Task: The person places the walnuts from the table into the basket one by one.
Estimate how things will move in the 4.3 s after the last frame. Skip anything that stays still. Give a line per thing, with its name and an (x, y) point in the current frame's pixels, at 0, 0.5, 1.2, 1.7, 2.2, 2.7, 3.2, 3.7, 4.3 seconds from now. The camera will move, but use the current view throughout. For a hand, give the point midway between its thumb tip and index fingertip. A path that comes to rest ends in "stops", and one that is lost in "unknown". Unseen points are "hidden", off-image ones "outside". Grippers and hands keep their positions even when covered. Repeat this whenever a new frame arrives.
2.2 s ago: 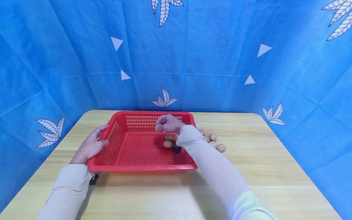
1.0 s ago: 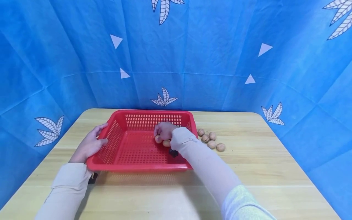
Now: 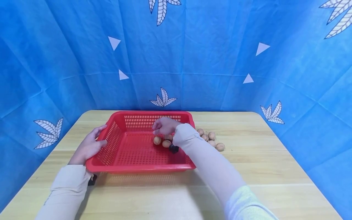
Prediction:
light brown walnut: (212, 136) (212, 136) (212, 136) (212, 136) (212, 136) (212, 136) (212, 136) (213, 131) (210, 123)
right hand: (151, 133) (156, 120) (190, 111) (209, 121) (210, 132) (208, 135) (209, 134) (209, 130) (206, 122)

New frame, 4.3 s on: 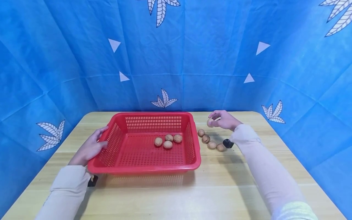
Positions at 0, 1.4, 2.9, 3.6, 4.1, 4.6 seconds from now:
light brown walnut: (211, 123) (188, 117) (156, 136) (159, 150) (160, 152) (161, 152)
right hand: (206, 122) (183, 116) (152, 136) (153, 151) stops

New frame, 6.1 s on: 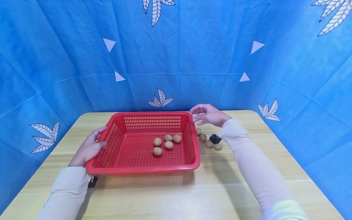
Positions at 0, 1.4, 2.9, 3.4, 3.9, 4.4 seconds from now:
light brown walnut: (218, 146) (218, 146) (205, 125) (195, 121) (182, 121) (171, 124)
right hand: (190, 115) (214, 145) (201, 125) (191, 120) (178, 121) (166, 122)

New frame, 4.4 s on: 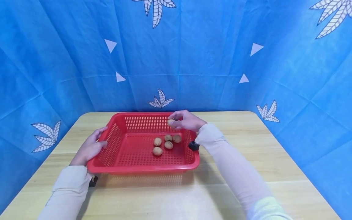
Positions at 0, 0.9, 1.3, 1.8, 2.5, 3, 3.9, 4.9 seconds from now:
light brown walnut: (172, 123) (157, 129) (151, 132) (148, 141) (146, 145) (148, 149) stops
right hand: (166, 122) (151, 129) (145, 133) (142, 143) (140, 146) (139, 144) (159, 123) (200, 127)

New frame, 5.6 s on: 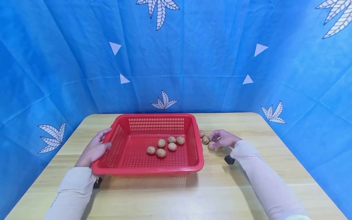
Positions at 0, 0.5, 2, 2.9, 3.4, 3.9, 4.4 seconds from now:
light brown walnut: (212, 145) (212, 142) (195, 121) (173, 123) (162, 129) (155, 136) (150, 142)
right hand: (208, 145) (209, 143) (191, 120) (169, 123) (157, 129) (150, 136) (150, 137)

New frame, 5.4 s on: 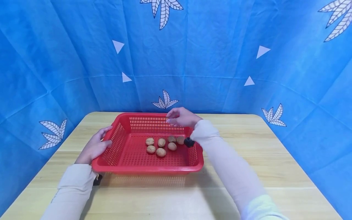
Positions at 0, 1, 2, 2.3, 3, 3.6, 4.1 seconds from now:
brown walnut with dark seam: (206, 140) (206, 140) (206, 137) (207, 132) (201, 121) (188, 116) (176, 119)
right hand: (165, 120) (205, 131) (203, 138) (204, 132) (198, 120) (185, 117) (172, 119)

